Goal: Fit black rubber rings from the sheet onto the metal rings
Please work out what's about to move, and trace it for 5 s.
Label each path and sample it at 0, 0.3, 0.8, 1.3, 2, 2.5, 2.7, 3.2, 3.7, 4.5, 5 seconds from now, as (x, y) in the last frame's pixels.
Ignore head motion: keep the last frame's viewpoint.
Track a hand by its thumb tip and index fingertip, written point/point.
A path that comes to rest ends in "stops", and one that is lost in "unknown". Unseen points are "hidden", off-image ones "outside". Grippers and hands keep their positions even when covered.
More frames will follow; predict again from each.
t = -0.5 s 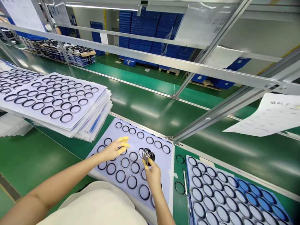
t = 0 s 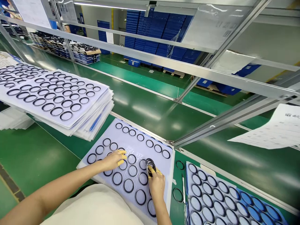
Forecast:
stack of shiny metal rings: (150, 166) (159, 176) (171, 179) (165, 185) (115, 135) (124, 137) (119, 137) (137, 149) hidden hidden hidden
stack of shiny metal rings: hidden hidden hidden hidden hidden hidden hidden hidden hidden (150, 141) (166, 149)
left hand: (122, 162)/(127, 160) (136, 167)/(140, 166) (153, 176)/(153, 172) (143, 175)/(145, 171) (100, 146)/(104, 141) (109, 137)/(111, 134) (110, 137)/(112, 136) (115, 135)/(117, 134) (121, 130)/(121, 127) (128, 131)/(128, 128) (148, 144)/(149, 146)
right hand: (151, 175)/(149, 166) (159, 185)/(156, 178) (177, 180)/(169, 176) (162, 186)/(161, 185) (113, 136)/(112, 135) (121, 136)/(122, 136) (118, 139)/(118, 137) (133, 149)/(136, 147) (132, 135)/(133, 134) (148, 141)/(150, 141) (163, 152)/(164, 151)

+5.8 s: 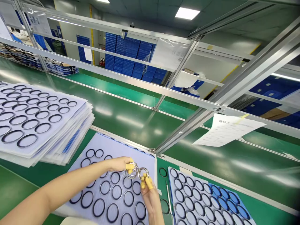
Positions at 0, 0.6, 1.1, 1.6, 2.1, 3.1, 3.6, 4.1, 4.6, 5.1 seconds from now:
stack of shiny metal rings: (138, 172) (118, 192) (113, 206) outside outside (119, 216) outside outside outside (117, 220)
left hand: (136, 167)/(133, 169) (119, 183)/(120, 181) outside/(117, 192) outside/(116, 206) outside (105, 213)/outside outside (112, 209)/outside outside (113, 214)/outside
right hand: (146, 176)/(144, 175) (114, 199)/(114, 199) (104, 221)/(97, 222) outside outside outside/(126, 224) outside unknown

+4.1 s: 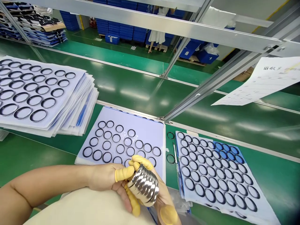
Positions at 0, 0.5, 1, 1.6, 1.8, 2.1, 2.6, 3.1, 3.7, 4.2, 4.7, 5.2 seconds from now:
stack of shiny metal rings: (144, 186) (142, 184) (138, 170) (146, 179) (143, 183) (143, 181) (150, 181) (148, 182) (145, 181) (144, 168) (126, 131) (124, 117)
left hand: (134, 163)/(145, 204) (141, 183)/(138, 196) (134, 166)/(139, 178) (132, 172)/(130, 174) (119, 178)/(116, 183) (126, 207)/(119, 197) (135, 203)/(129, 220) (147, 180)/(142, 184) (139, 172)/(139, 182) (137, 159)/(144, 171) (118, 128)/(123, 128) (110, 116)/(110, 115)

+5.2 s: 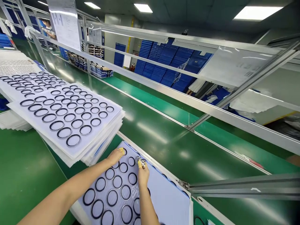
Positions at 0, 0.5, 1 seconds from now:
stack of shiny metal rings: (142, 162) (154, 175) (164, 202)
left hand: (127, 156)/(127, 154) (131, 165)/(133, 164) (141, 173)/(142, 173)
right hand: (141, 160)/(142, 159) (151, 172)/(151, 172) (161, 201)/(161, 201)

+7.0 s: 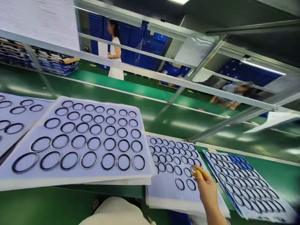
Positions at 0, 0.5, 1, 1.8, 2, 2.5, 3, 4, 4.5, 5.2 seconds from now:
stack of shiny metal rings: hidden (182, 186) (196, 186) (199, 174) (198, 172) (202, 184) (212, 184) (216, 188) (242, 194) (261, 212)
right hand: (195, 169)/(193, 166) (182, 190)/(180, 189) (201, 191)/(194, 190) (197, 174)/(197, 172) (196, 173)/(197, 173) (203, 189)/(200, 188) (212, 186)/(211, 189) (227, 192)/(214, 190) (246, 206)/(240, 214) outside/(246, 215)

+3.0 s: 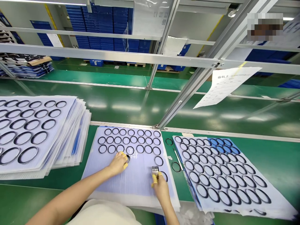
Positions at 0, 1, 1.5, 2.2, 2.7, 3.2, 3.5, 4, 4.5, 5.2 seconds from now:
stack of shiny metal rings: (155, 171) (126, 173) (121, 179) (117, 198) (105, 203) (103, 217) (101, 219) (102, 212) (103, 213) (104, 206)
left hand: (127, 164)/(127, 165) (123, 169)/(125, 160) (117, 194)/(123, 168) outside/(114, 167) outside/(105, 174) outside/(101, 183) outside/(102, 184) outside/(103, 180) outside/(94, 176) outside
right hand: (153, 173)/(154, 175) (125, 177)/(122, 176) (114, 192)/(108, 201) (103, 220)/(93, 202) (88, 224)/(74, 219) outside outside (90, 221)/outside (94, 215)/outside (97, 208)/(102, 221)

